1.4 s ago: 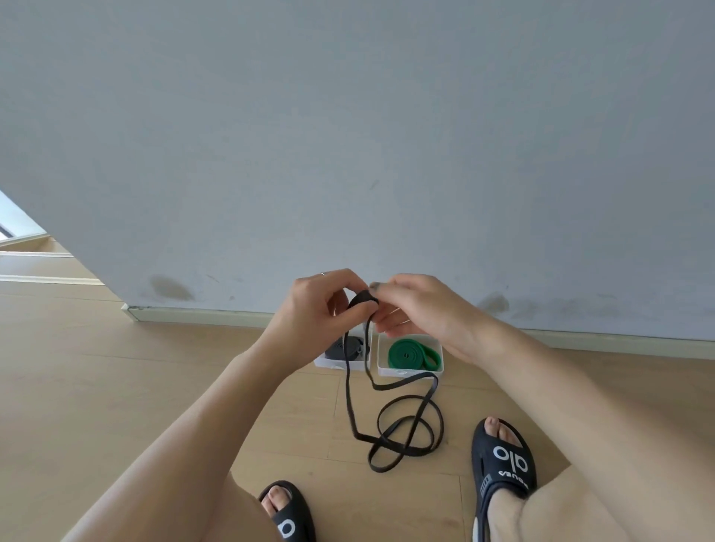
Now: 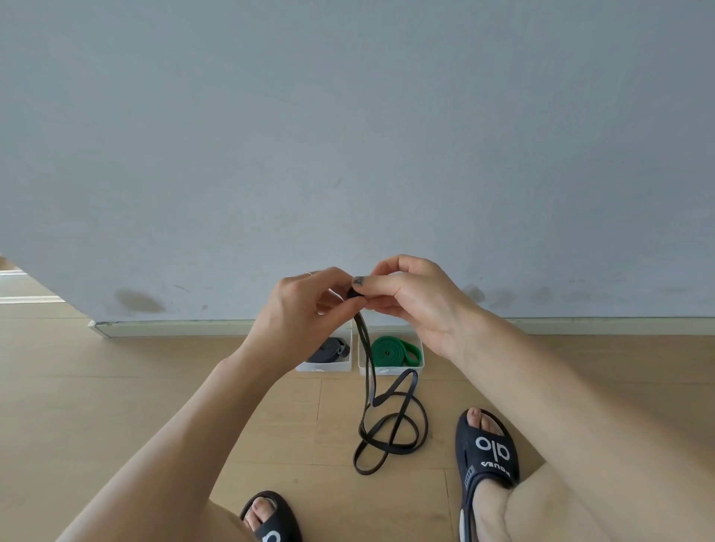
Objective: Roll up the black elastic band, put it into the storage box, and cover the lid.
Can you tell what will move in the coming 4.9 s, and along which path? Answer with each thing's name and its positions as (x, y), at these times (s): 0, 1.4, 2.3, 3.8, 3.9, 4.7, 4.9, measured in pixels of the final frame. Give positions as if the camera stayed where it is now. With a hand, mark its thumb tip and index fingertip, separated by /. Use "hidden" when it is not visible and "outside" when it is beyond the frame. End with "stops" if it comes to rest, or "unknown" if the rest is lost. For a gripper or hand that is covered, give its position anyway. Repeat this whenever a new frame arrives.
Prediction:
black elastic band: (355, 296) (343, 285) (336, 278) (338, 291) (336, 293) (334, 295) (333, 281)
left hand: (358, 301)/(355, 293) (341, 289)/(342, 280) (340, 278)/(337, 278) (343, 297)/(345, 292) (344, 296)/(342, 295) (343, 302)/(337, 305) (332, 292)/(332, 296)
right hand: (353, 287)/(365, 281) (336, 281)/(336, 296) (342, 273)/(343, 274) (345, 284)/(352, 287) (337, 286)/(352, 290) (339, 292)/(352, 289) (361, 248)/(349, 271)

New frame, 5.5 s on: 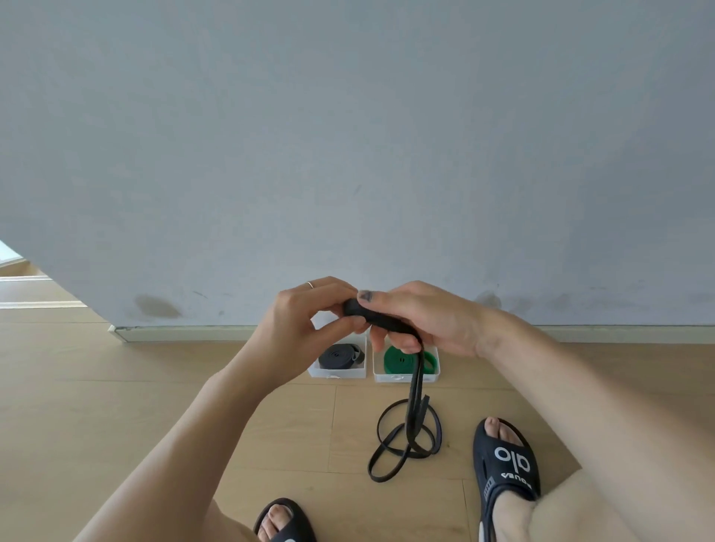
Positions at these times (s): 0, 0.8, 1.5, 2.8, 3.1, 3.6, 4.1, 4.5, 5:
black elastic band: (355, 310) (373, 303) (356, 308) (352, 302) (353, 311) (358, 314) (362, 317) stops
left hand: (357, 317)/(362, 316) (360, 305)/(380, 314) (358, 311)/(355, 318) (363, 309)/(360, 315) (371, 317)/(369, 326) (373, 321)/(369, 325) (364, 313)/(368, 318) (366, 319)/(365, 326) (372, 317)/(372, 324)
right hand: (357, 296)/(364, 335) (366, 321)/(372, 309) (375, 284)/(389, 330) (366, 303)/(385, 304) (367, 305)/(371, 316) (363, 310)/(369, 318) (368, 300)/(360, 323) (365, 300)/(360, 321) (372, 308)/(361, 326)

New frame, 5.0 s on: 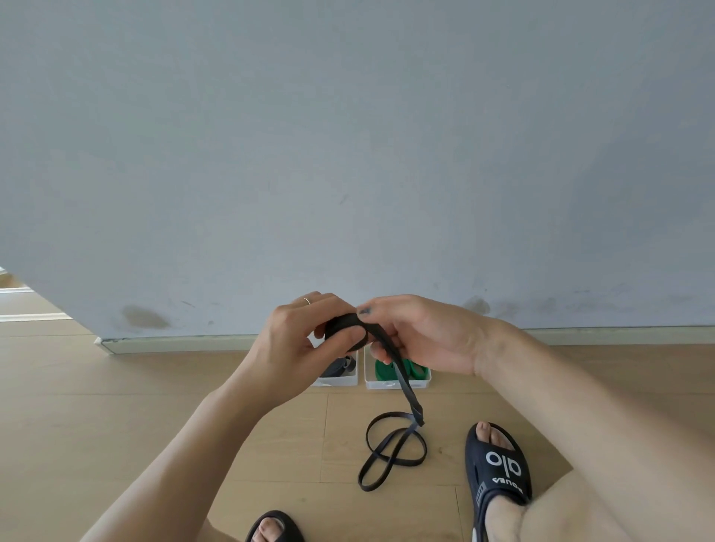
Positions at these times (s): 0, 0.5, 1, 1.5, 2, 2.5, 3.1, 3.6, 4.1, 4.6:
black elastic band: (345, 329) (340, 327) (342, 339) (343, 341) (342, 337) (346, 340) (334, 332) (334, 328) (340, 340) (342, 344)
left hand: (356, 326)/(356, 333) (351, 327)/(352, 330) (362, 337)/(354, 336) (363, 340)/(349, 347) (357, 332)/(353, 339) (353, 332)/(356, 332) (335, 322)/(340, 324) (335, 323)/(337, 321) (352, 332)/(351, 333) (360, 340)/(357, 336)
right hand: (356, 317)/(346, 335) (350, 319)/(345, 332) (348, 338)/(353, 333) (347, 333)/(355, 335) (353, 321)/(347, 343) (354, 322)/(348, 344) (362, 312)/(385, 327) (350, 316)/(342, 332) (349, 328)/(346, 347) (348, 333)/(355, 336)

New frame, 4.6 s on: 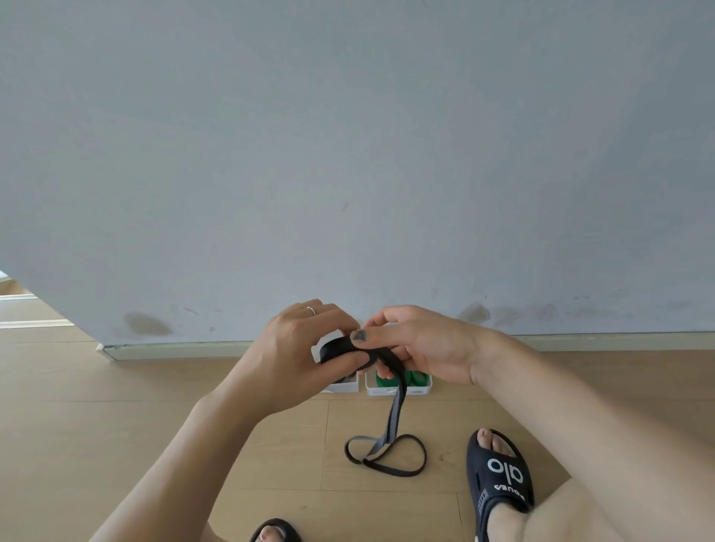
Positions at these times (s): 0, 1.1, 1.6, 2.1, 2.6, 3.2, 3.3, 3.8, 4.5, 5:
left hand: (362, 347)/(359, 342) (355, 338)/(352, 344) (354, 338)/(355, 342) (353, 340)/(355, 342) (338, 330)/(341, 331) (344, 337)/(346, 332) (357, 352)/(352, 352) (359, 343)/(351, 346) (359, 347)/(356, 349) (349, 337)/(352, 337)
right hand: (350, 339)/(357, 343) (356, 324)/(352, 357) (354, 321)/(349, 357) (351, 327)/(342, 354) (366, 308)/(380, 329) (350, 311)/(352, 338) (343, 332)/(362, 342) (345, 330)/(361, 345) (351, 327)/(359, 352) (350, 322)/(345, 348)

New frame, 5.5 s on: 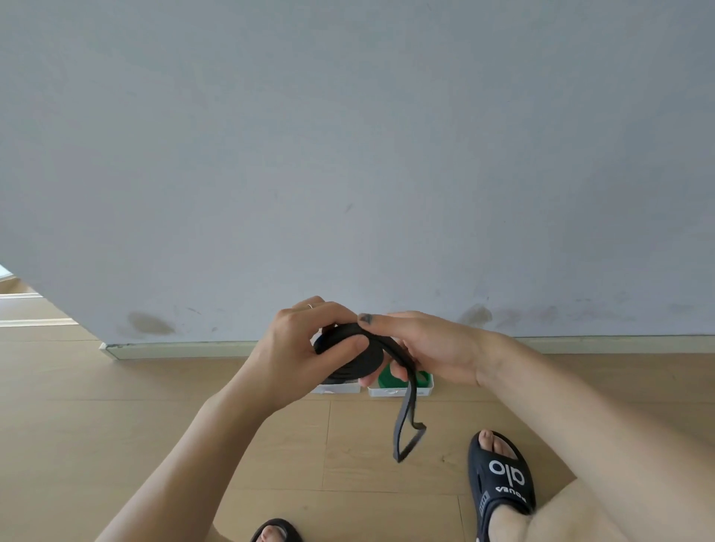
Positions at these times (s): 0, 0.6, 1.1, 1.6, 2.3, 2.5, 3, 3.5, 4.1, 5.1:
black elastic band: (350, 353) (348, 358) (355, 358) (346, 359) (336, 339) (339, 338) (356, 361) (351, 357) (355, 358) (368, 363)
left hand: (360, 339)/(360, 336) (361, 345)/(352, 353) (369, 346)/(363, 354) (353, 341)/(361, 339) (337, 308)/(345, 312) (338, 310)/(346, 312) (361, 347)/(360, 345) (359, 339)/(364, 341) (367, 349)/(369, 345) (377, 359)/(365, 357)
right hand: (355, 315)/(349, 351) (350, 327)/(364, 350) (355, 320)/(353, 355) (366, 315)/(365, 346) (363, 314)/(349, 338) (362, 312)/(342, 338) (357, 325)/(371, 350) (365, 325)/(354, 356) (359, 333)/(361, 363) (361, 334)/(375, 352)

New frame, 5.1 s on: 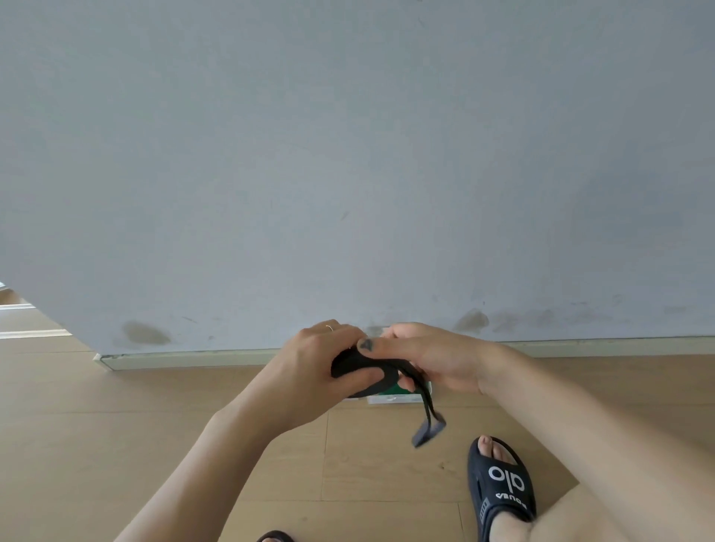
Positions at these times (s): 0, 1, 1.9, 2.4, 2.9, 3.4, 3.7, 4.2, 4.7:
black elastic band: (365, 371) (359, 367) (353, 368) (346, 365) (344, 357) (364, 382) (356, 370) (362, 372) (358, 382)
left hand: (375, 367)/(362, 365) (365, 350)/(365, 352) (354, 345)/(357, 347) (353, 347)/(358, 344) (352, 350)/(352, 339) (369, 372)/(369, 367) (354, 353)/(359, 348) (364, 365)/(367, 355) (370, 369)/(361, 369)
right hand: (358, 343)/(372, 360) (362, 327)/(355, 364) (367, 322)/(353, 367) (363, 323)/(352, 357) (357, 329)/(347, 357) (354, 355)/(371, 381) (366, 346)/(367, 371) (360, 348)/(366, 376) (360, 347)/(372, 377)

